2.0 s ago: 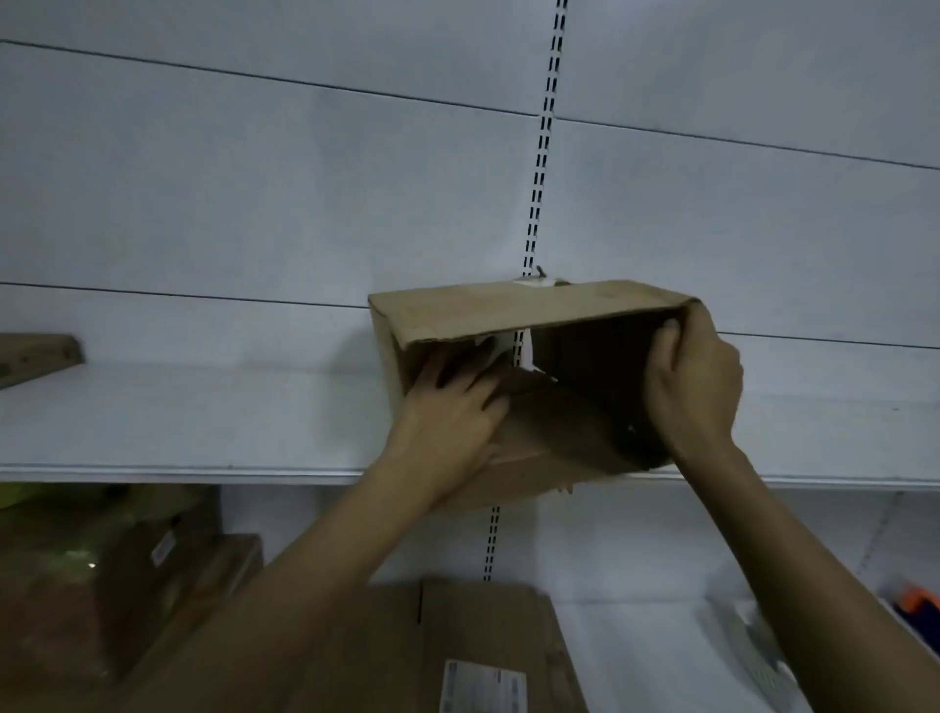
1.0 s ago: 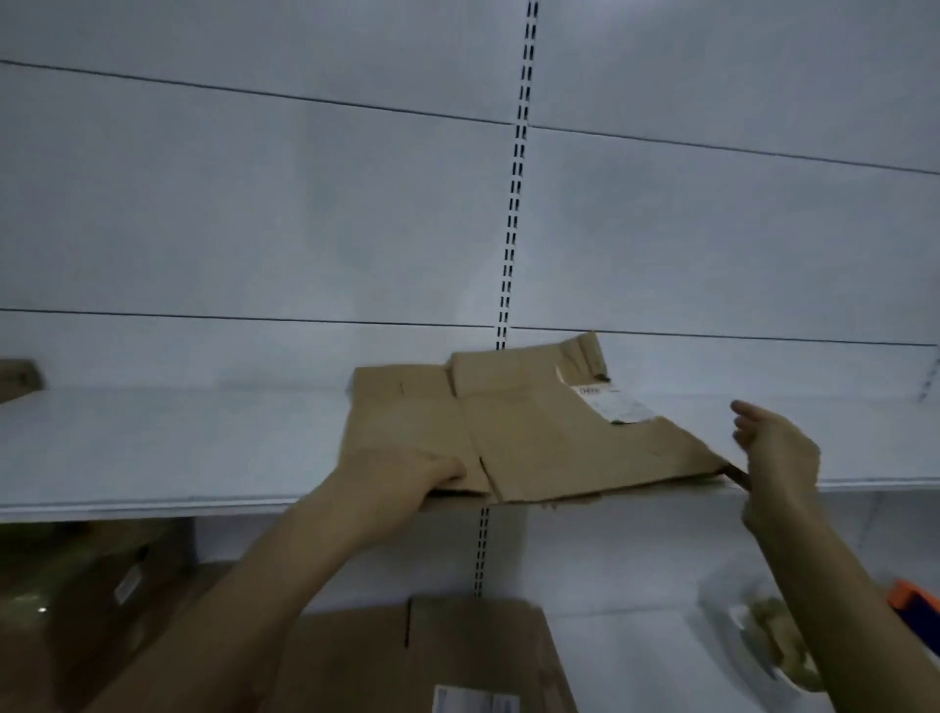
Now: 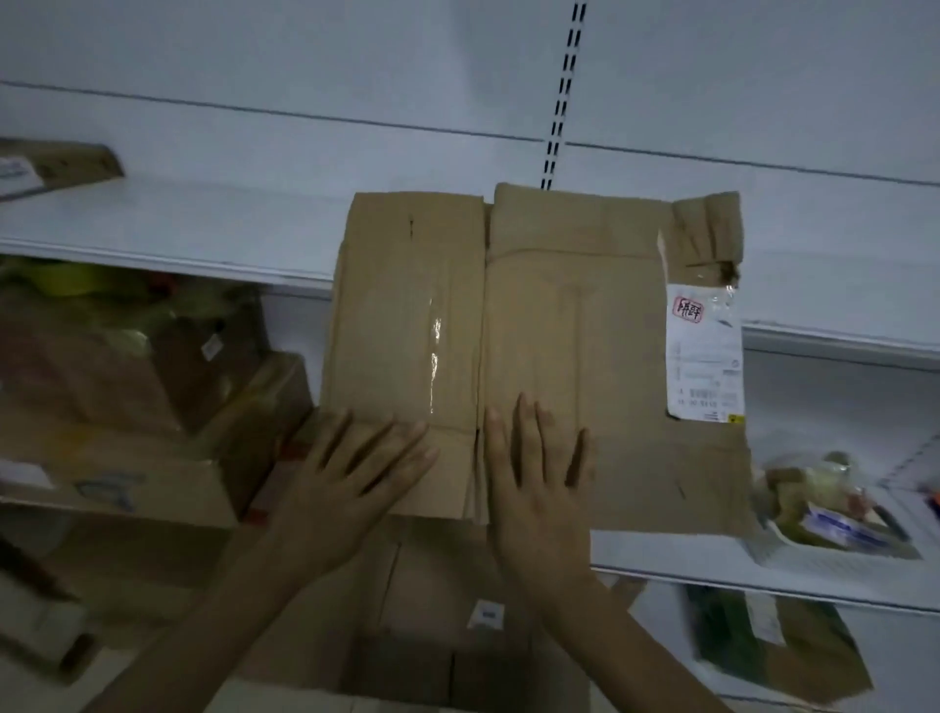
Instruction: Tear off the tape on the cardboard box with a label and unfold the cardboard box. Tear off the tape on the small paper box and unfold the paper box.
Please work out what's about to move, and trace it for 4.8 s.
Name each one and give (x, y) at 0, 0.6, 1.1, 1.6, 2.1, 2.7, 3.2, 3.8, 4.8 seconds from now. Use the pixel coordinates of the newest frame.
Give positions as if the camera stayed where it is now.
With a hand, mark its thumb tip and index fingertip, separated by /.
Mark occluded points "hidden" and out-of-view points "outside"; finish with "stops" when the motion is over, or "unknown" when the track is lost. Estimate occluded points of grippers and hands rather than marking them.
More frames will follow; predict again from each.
cardboard box with white shipping label: (540, 360) (470, 562) (421, 478) (404, 470) (333, 369) stops
small brown paper box: hidden hidden hidden hidden hidden outside outside outside (292, 172)
round blue sticker: hidden hidden hidden hidden hidden outside outside outside (299, 195)
left hand: (407, 492)/(428, 441) (359, 577)/(355, 568) (334, 485)/(326, 493) (375, 522)/(383, 489) (313, 451)/(329, 396) outside outside outside (271, 225)/(272, 154)
right hand: (498, 492)/(501, 407) (610, 539)/(643, 552) (438, 550)/(452, 496) (418, 551)/(433, 506) (324, 438)/(335, 377) (4, 266)/(17, 208) outside outside (308, 187)/(315, 171)

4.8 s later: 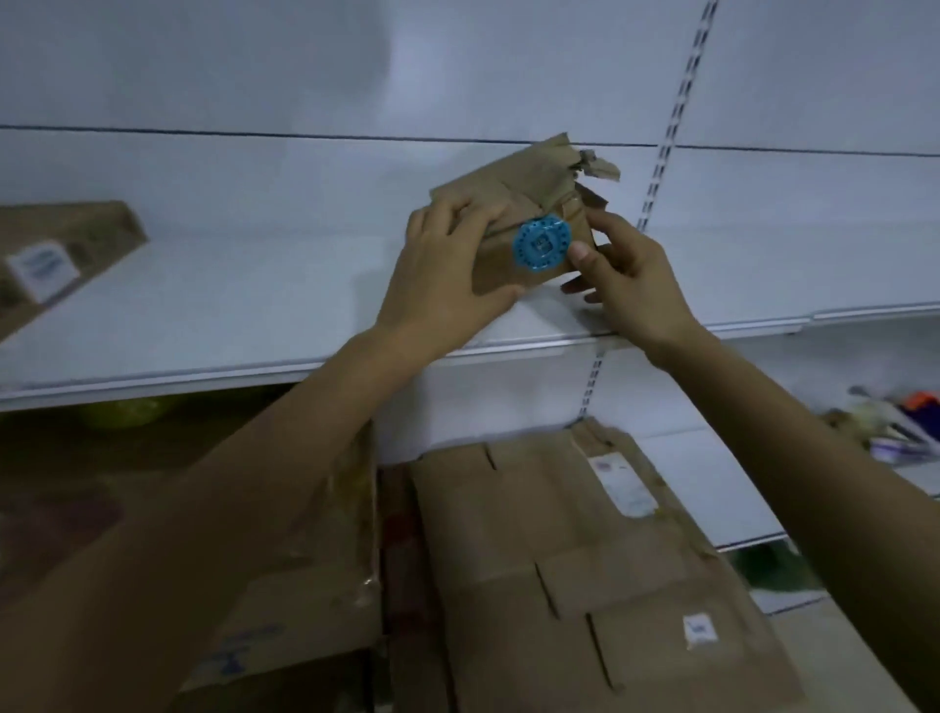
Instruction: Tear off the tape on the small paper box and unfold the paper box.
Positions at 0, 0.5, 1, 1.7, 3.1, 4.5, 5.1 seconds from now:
small brown paper box: (521, 218) (578, 235) (578, 202) (581, 191) (510, 232) (542, 223) (549, 186)
round blue sticker: (542, 244) (583, 265) (580, 224) (599, 219) hidden (604, 207) (605, 197)
left hand: (520, 286)/(503, 198) (565, 266)/(530, 191) (569, 250)/(517, 221) (589, 245)/(532, 244) (578, 220)/(531, 205) (602, 220)/(564, 185) (583, 206)/(539, 172)
right hand: (574, 236)/(560, 213) (637, 260)/(633, 260) (657, 229)/(655, 211) (626, 203)/(621, 164) (576, 230)/(582, 207) (590, 221)/(600, 250) (633, 192)/(631, 219)

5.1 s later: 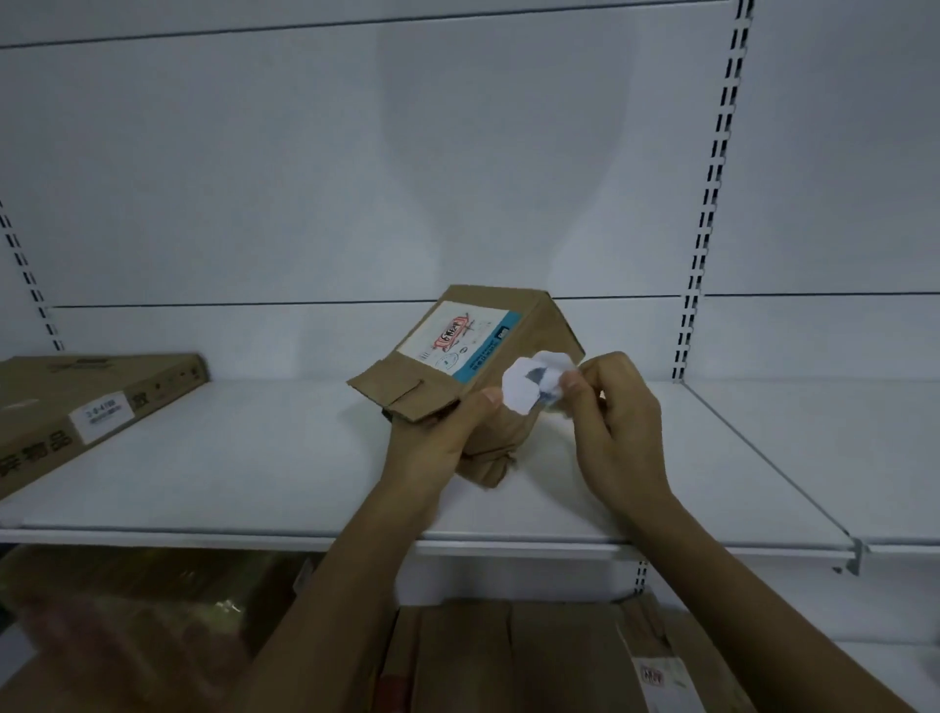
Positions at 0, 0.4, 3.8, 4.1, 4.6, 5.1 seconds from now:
small brown paper box: (473, 368) (457, 390) hidden outside outside outside
round blue sticker: (552, 373) (688, 354) outside outside outside outside
left hand: (499, 392)/(465, 354) (409, 360)/(435, 365) unknown
right hand: (581, 370)/(581, 398) (666, 359)/(654, 373) outside outside unknown

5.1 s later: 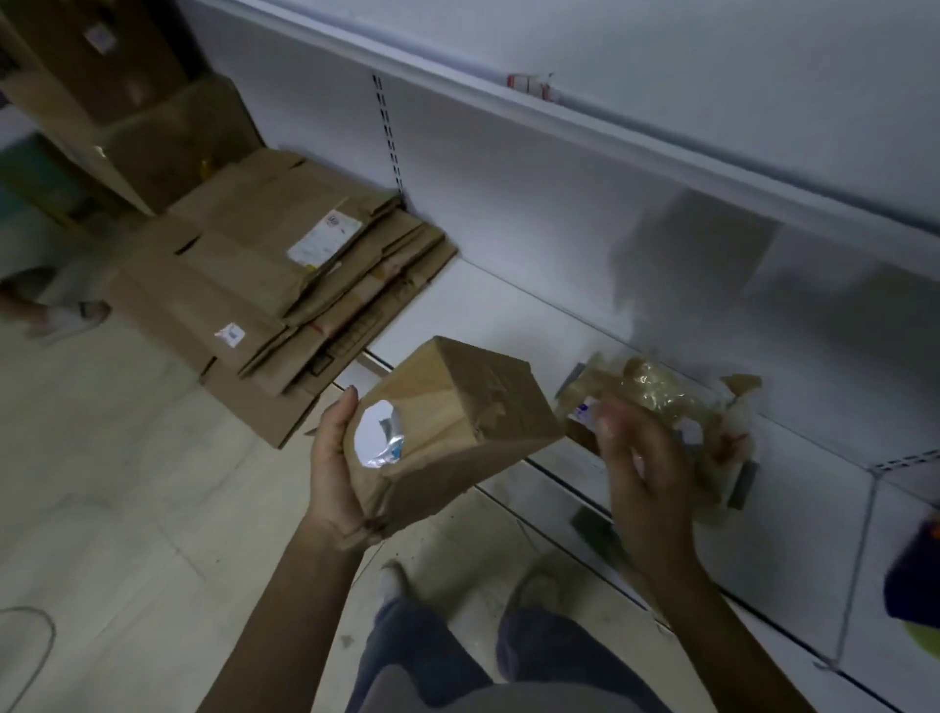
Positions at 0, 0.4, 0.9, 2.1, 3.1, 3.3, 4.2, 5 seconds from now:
small brown paper box: (441, 426) (316, 433) (338, 435) (263, 423) (146, 466) (163, 481) (94, 461) (95, 408)
strip of brown packing tape: hidden hidden hidden hidden (151, 476) (180, 487) (105, 455) (117, 437)
left hand: (375, 391)/(415, 396) (258, 393)/(324, 387) (281, 405)/(342, 410) (195, 442)/(265, 418) (46, 468)/(117, 476) (53, 502)/(125, 486) outside/(161, 424) (73, 498)/(98, 454)
right hand: (599, 420)/(594, 397) (404, 417)/(397, 416) (669, 438)/(652, 444) (273, 378)/(275, 379) (254, 505)/(194, 400) (254, 493)/(227, 372) (57, 506)/(157, 412) (124, 484)/(157, 438)

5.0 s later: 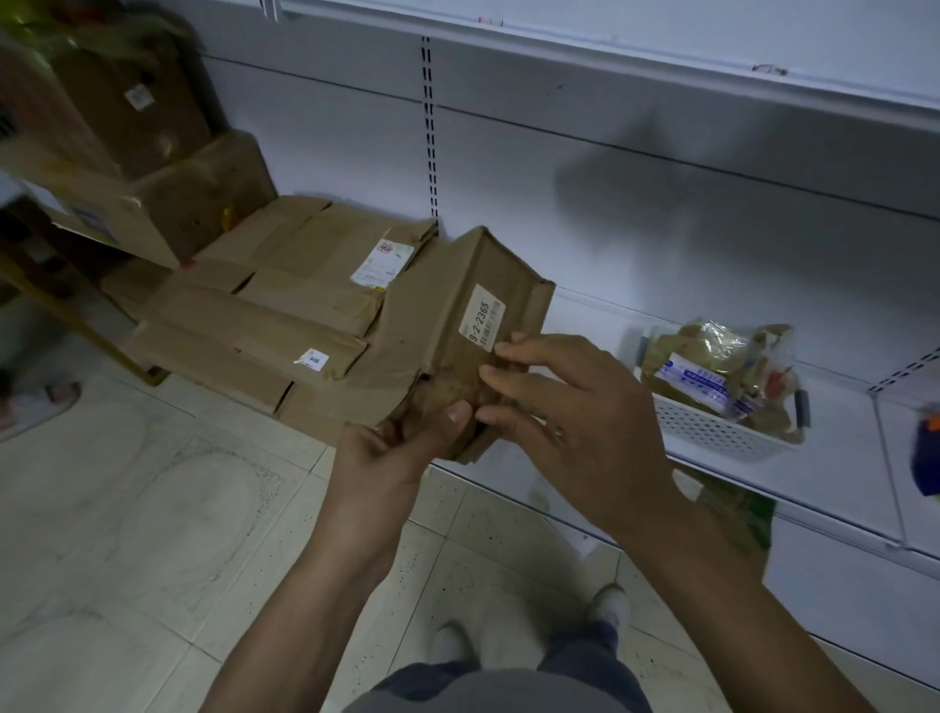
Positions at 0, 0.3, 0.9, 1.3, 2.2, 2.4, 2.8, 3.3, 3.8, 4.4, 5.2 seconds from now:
small brown paper box: (455, 338) (446, 361) (450, 371) (448, 381) (440, 405) (432, 414) (477, 377) (501, 384) (510, 396) (414, 339) (485, 357)
strip of brown packing tape: (477, 360) (471, 386) (461, 363) (445, 359) (580, 337) (583, 340) (574, 349) (627, 356) (604, 323) (687, 297) (645, 377)
left hand: (461, 412)/(471, 373) (463, 424)/(475, 389) (456, 401)/(469, 372) (436, 386)/(449, 377) (393, 410)/(403, 399) (370, 423)/(395, 400) (448, 383)/(343, 318) (492, 436)/(475, 342) (486, 440)/(498, 360) (404, 413)/(362, 332) (479, 408)/(440, 334)
right hand: (481, 403)/(488, 366) (495, 387)/(501, 389) (475, 360)/(471, 359) (461, 351)/(453, 364) (542, 324)/(521, 337) (560, 325)/(538, 334) (556, 330)/(536, 328) (658, 326)/(640, 325) (619, 308)/(557, 362) (648, 306)/(663, 320) (659, 363)/(632, 389)

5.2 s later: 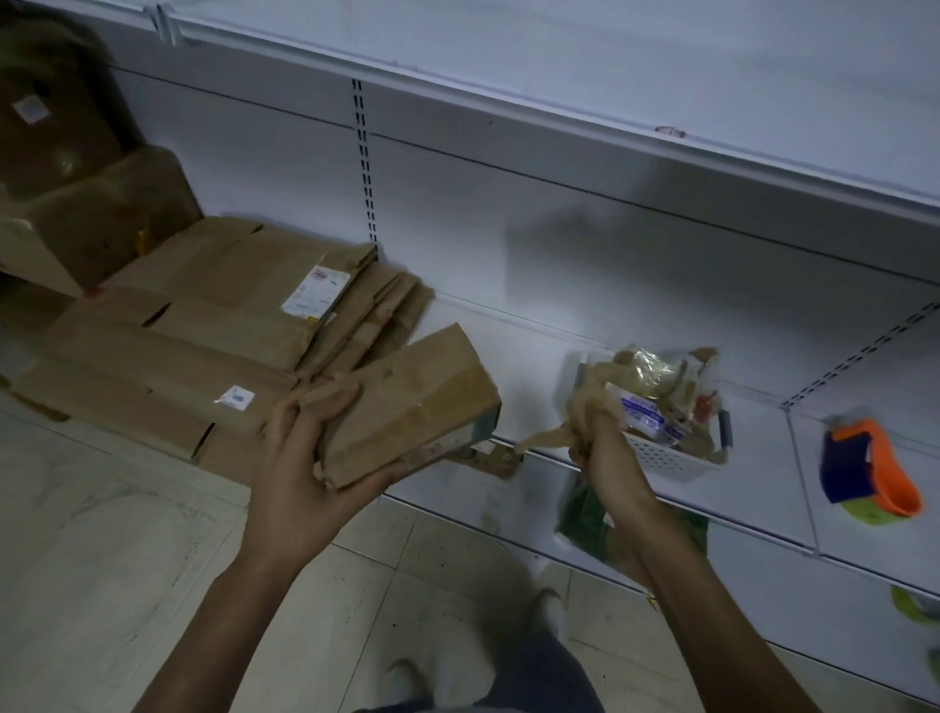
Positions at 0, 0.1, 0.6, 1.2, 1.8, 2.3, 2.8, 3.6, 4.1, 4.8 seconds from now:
small brown paper box: (407, 409) (442, 416) (565, 377) (600, 408) (607, 360) (629, 362) (634, 318) (649, 326) (613, 325) (569, 361)
strip of brown packing tape: (576, 415) (578, 427) (706, 404) hidden hidden hidden hidden hidden hidden hidden
left hand: (400, 466)/(358, 385) (433, 471)/(399, 390) (556, 425)/(527, 350) (579, 448)/(542, 383) (668, 370)/(532, 331) (664, 396)/(579, 309) (662, 344)/(579, 274) (656, 339)/(637, 305) (603, 359)/(628, 345) (605, 392)/(603, 352)
right hand: (588, 401)/(563, 427) (595, 419)/(584, 432) (721, 400)/(720, 405) (721, 366)/(709, 357) (597, 420)/(624, 324) (643, 405)/(634, 332) (665, 361)/(651, 306) (669, 314)/(677, 304) (617, 351)/(626, 277) (603, 353)/(599, 350)

